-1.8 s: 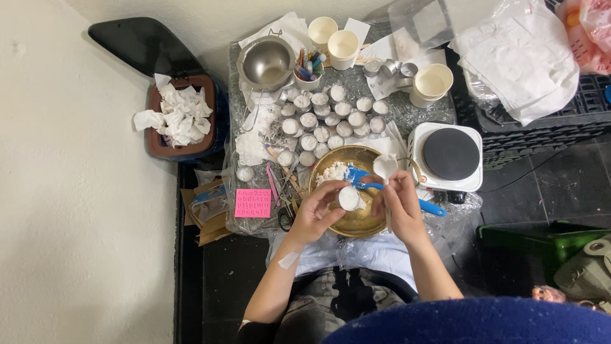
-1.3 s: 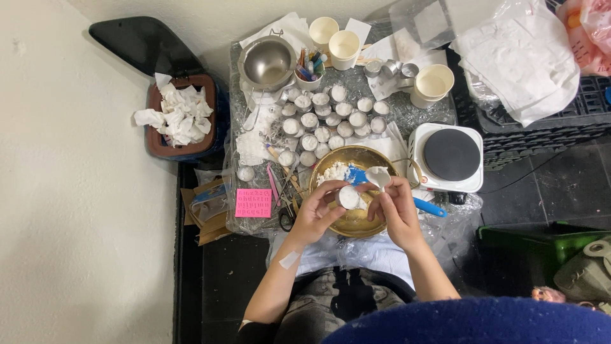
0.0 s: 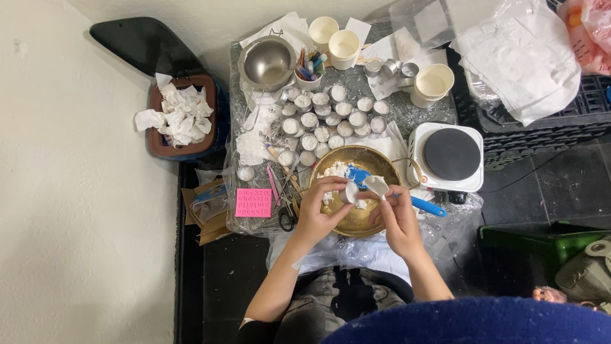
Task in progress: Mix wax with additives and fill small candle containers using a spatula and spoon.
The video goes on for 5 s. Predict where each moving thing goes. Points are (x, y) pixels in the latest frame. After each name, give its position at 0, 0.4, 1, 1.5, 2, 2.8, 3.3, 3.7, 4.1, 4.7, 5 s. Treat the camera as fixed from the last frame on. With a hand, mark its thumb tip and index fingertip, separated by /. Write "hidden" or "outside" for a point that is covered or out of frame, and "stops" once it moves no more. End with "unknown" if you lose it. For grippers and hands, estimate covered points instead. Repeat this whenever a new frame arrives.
white plastic spoon: (382, 194) (383, 196) (384, 205) (380, 208) (375, 191) (372, 192) (372, 192) (376, 212) (379, 190) (352, 187) (352, 188)
small metal tealight cup: (350, 192) (348, 191) (343, 189) (342, 190) (329, 187) (287, 130) hidden hidden hidden hidden hidden
small metal tealight cup: (372, 67) (372, 67) (372, 67) (372, 67) (372, 67) (372, 67) (372, 67) (362, 68) (359, 86) (308, 176) (308, 176)
left hand: (353, 205)/(342, 186) (351, 202)/(339, 185) (345, 198)/(335, 186) (342, 198)/(341, 190) (337, 196)/(318, 179) (311, 151)/(298, 125) (367, 102)/(366, 92) (362, 75)/(364, 66) (361, 95)/(361, 76) (313, 185)/(304, 168) (311, 185)/(302, 168)
right hand: (385, 201)/(384, 193) (385, 202)/(383, 194) (388, 201)/(384, 197) (386, 203)/(380, 198) (364, 203)/(379, 183) (375, 199)/(376, 181) (375, 199)/(376, 186) (379, 217)/(377, 207) (375, 193)/(376, 185) (354, 195)/(353, 190) (354, 197)/(352, 192)

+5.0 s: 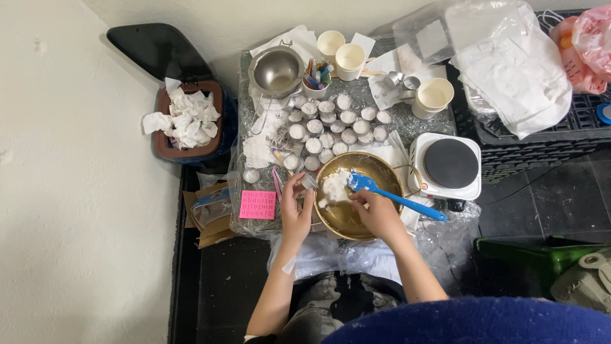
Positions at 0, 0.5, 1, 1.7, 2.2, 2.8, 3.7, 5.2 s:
white plastic spoon: (351, 195) (373, 195) (362, 200) (367, 213) (377, 205) (376, 205) (377, 210) (382, 211)
small metal tealight cup: (309, 182) (338, 196) (340, 194) (338, 195) (342, 196) (339, 197) (334, 193) (340, 202)
left hand: (311, 190)/(303, 174) (341, 206)/(329, 186) (345, 206)/(335, 189) (341, 206)/(332, 188) (338, 208)/(334, 187) (334, 208)/(332, 188) (329, 205)/(327, 184) (330, 209)/(335, 188)
right hand: (353, 204)/(351, 198) (375, 202)/(375, 191) (366, 209)/(370, 201) (371, 223)/(371, 215) (377, 210)/(376, 200) (378, 209)/(378, 199) (380, 216)/(378, 208) (385, 216)/(378, 201)

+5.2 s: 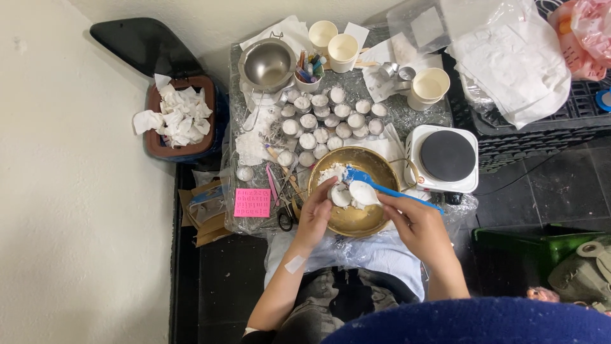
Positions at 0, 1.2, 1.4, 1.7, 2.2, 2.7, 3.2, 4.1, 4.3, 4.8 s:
white plastic spoon: (384, 204) (385, 198) (378, 205) (370, 210) (380, 209) (379, 203) (388, 203) (370, 195) (368, 204) (371, 198)
left hand: (331, 202)/(336, 181) (323, 194)/(338, 182) (329, 196)/(338, 182) (334, 201)/(338, 182) (320, 193)/(331, 177) (326, 198)/(329, 177) (330, 199)/(328, 176) (321, 194)/(337, 183) (321, 193)/(334, 181) (331, 199)/(334, 181)
right hand: (387, 209)/(380, 194) (386, 202)/(384, 187) (382, 208)/(375, 188) (373, 214)/(362, 196) (384, 212)/(376, 193) (379, 207)/(374, 188) (388, 210)/(382, 188) (372, 199)/(371, 189) (370, 207)/(369, 196) (373, 202)/(372, 191)

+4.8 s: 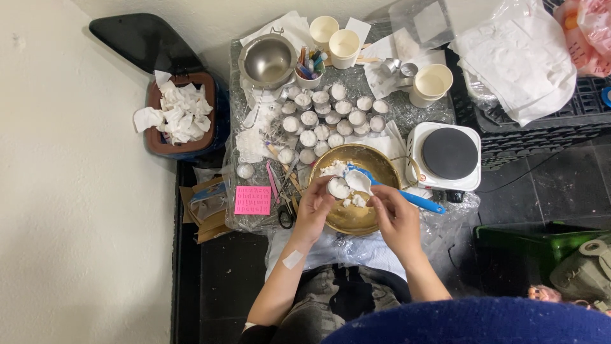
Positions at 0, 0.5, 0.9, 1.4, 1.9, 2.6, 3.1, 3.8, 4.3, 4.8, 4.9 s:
white plastic spoon: (372, 195) (368, 205) (377, 198) (379, 203) (367, 210) (366, 210) (371, 208) (371, 206) (373, 206) (393, 191) (391, 187)
left hand: (332, 196)/(335, 178) (340, 199)/(329, 177) (341, 201)/(326, 179) (340, 198)/(321, 181) (341, 198)/(325, 181) (341, 198)/(324, 188) (342, 199)/(327, 181) (344, 202)/(335, 179) (345, 205)/(340, 178) (341, 205)/(341, 180) (338, 205)/(336, 177)
right hand: (374, 199)/(373, 188) (368, 210)/(367, 199) (379, 203)/(379, 189) (379, 207)/(376, 183) (363, 214)/(352, 194) (366, 218)/(353, 198) (370, 211)/(361, 191) (369, 211)/(363, 193) (372, 210)/(364, 194) (381, 199)/(379, 186) (379, 189)/(371, 186)

